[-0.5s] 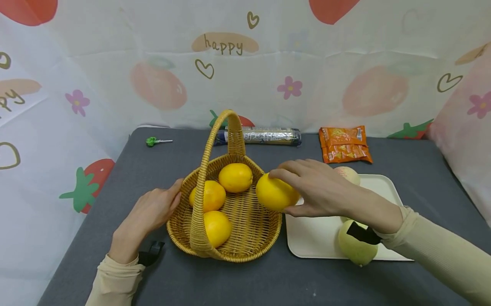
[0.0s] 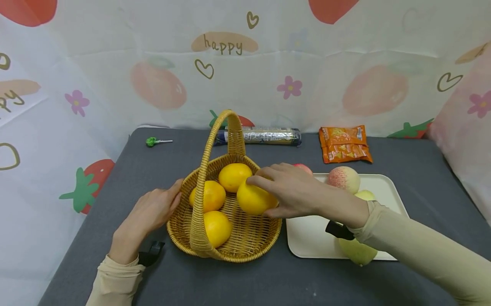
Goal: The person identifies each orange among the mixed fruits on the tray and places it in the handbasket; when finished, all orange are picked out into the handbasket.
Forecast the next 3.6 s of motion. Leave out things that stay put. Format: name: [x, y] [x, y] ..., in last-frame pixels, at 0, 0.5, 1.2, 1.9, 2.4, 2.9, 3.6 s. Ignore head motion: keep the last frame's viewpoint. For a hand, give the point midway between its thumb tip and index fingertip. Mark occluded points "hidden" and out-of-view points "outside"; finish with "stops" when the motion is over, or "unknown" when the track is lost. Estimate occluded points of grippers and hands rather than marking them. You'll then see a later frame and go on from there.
yellow-orange citrus fruit: [256, 196] [251, 205] [250, 214] [249, 213] [249, 212] [248, 209] hidden
right hand: [253, 196] [247, 203] [244, 210] stops

